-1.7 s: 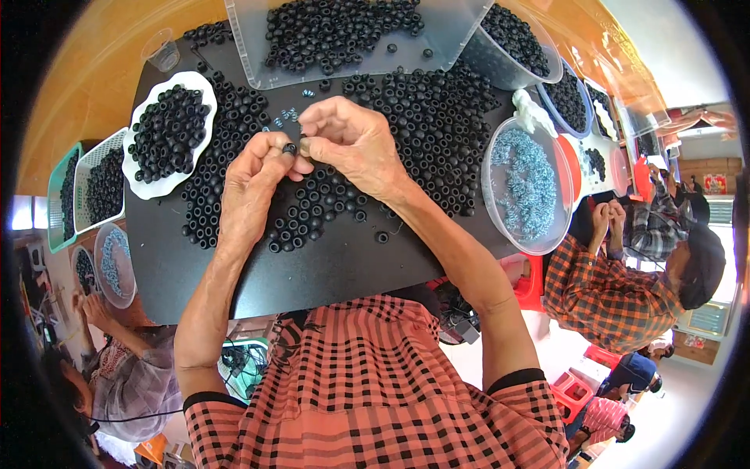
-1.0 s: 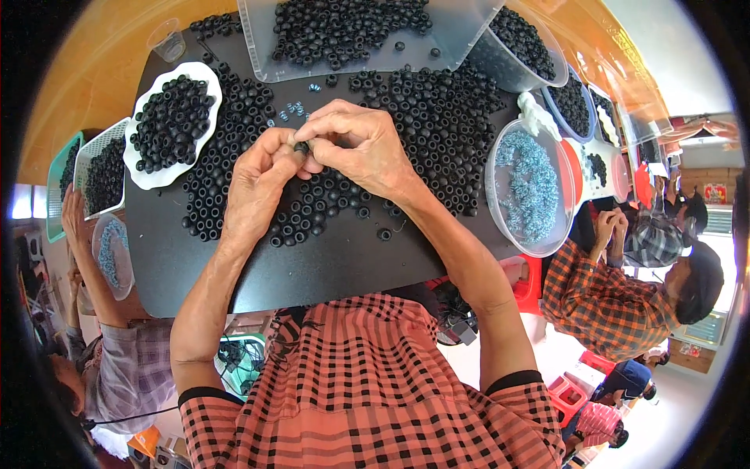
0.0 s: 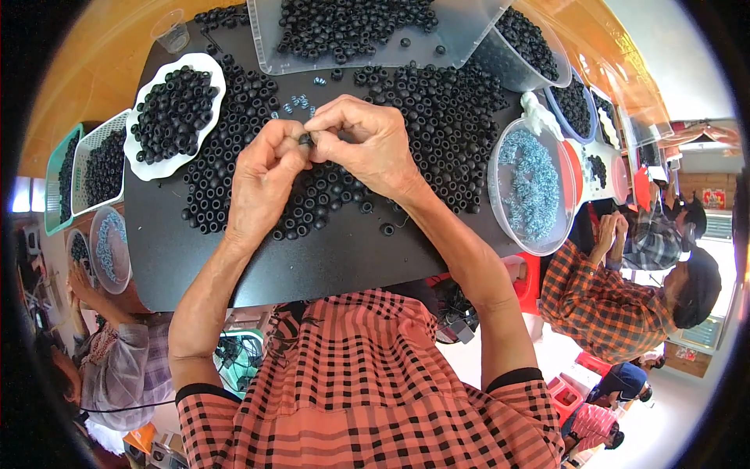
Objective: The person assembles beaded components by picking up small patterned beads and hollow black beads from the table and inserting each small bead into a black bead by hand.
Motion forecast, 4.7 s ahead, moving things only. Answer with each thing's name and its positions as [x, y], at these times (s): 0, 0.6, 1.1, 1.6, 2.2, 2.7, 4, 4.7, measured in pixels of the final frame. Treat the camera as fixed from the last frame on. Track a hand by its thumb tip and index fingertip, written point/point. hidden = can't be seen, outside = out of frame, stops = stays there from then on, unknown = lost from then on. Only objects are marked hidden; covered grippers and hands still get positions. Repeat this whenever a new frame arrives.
left hand: [302, 146]/[310, 137] [303, 149]/[309, 140] [296, 139]/[306, 134] [294, 145]/[305, 137] [294, 146]/[305, 136] [296, 142]/[306, 137] [295, 124]/[322, 129] [258, 111]/[286, 123]
right hand: [319, 138]/[312, 129] [321, 142]/[312, 127] [312, 151]/[300, 122] [310, 155]/[305, 128] [309, 153]/[303, 123] [310, 153]/[306, 122] [310, 141]/[306, 121] [329, 125]/[336, 108]

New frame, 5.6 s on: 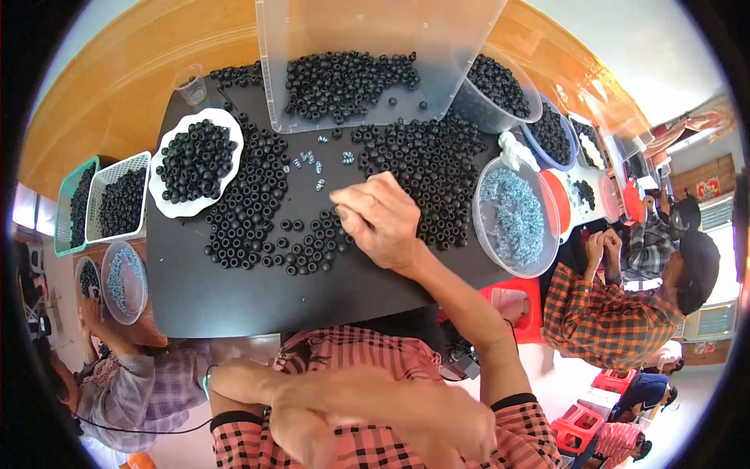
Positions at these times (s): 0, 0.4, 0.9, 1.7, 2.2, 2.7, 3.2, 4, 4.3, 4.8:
left hand: [300, 465]/outside outside [248, 370]/[563, 389] [248, 247]/[399, 208] outside/[425, 428] [344, 226]/[356, 233] [353, 242]/[353, 235] [321, 213]/[329, 209] [326, 145]/[332, 135] [344, 123]/[352, 112]
right hand: [341, 204]/[340, 197] [343, 204]/[342, 196] [344, 205]/[343, 197] [345, 199]/[346, 190] [345, 198]/[346, 192] [345, 152]/[341, 146] [326, 142]/[327, 138] [341, 188]/[337, 178] [344, 208]/[344, 199] [349, 206]/[352, 198]

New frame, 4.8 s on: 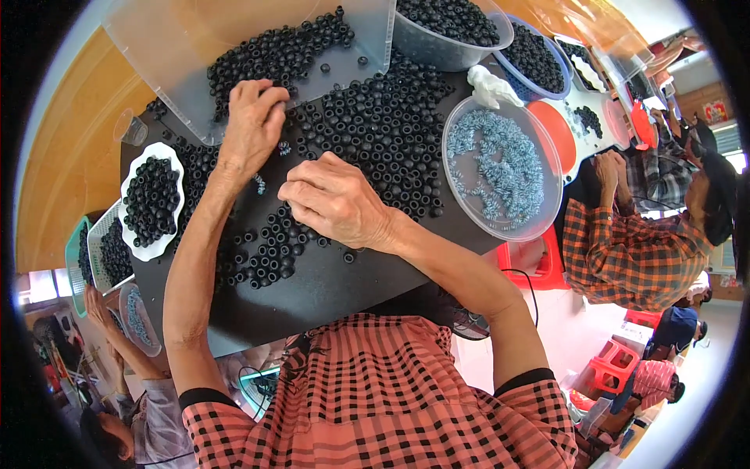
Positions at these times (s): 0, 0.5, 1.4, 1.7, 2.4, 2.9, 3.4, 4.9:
hollow black bead with blue beading: hidden hidden [285, 185] [288, 185] [290, 191] [288, 202] [286, 213] [257, 197]
left hand: [279, 111]/[284, 96] [284, 127]/[286, 110] [285, 189]/[295, 174] [287, 190]/[295, 175] [283, 187]/[298, 183] [298, 206]/[313, 198] [283, 223]/[290, 209] [252, 199]/[263, 192]
right hand: [295, 204]/[291, 197] [299, 195]/[289, 191] [299, 184]/[295, 176] [302, 182]/[297, 177] [301, 186]/[297, 178] [307, 186]/[300, 181] [317, 95]/[308, 90] [268, 184]/[258, 180]

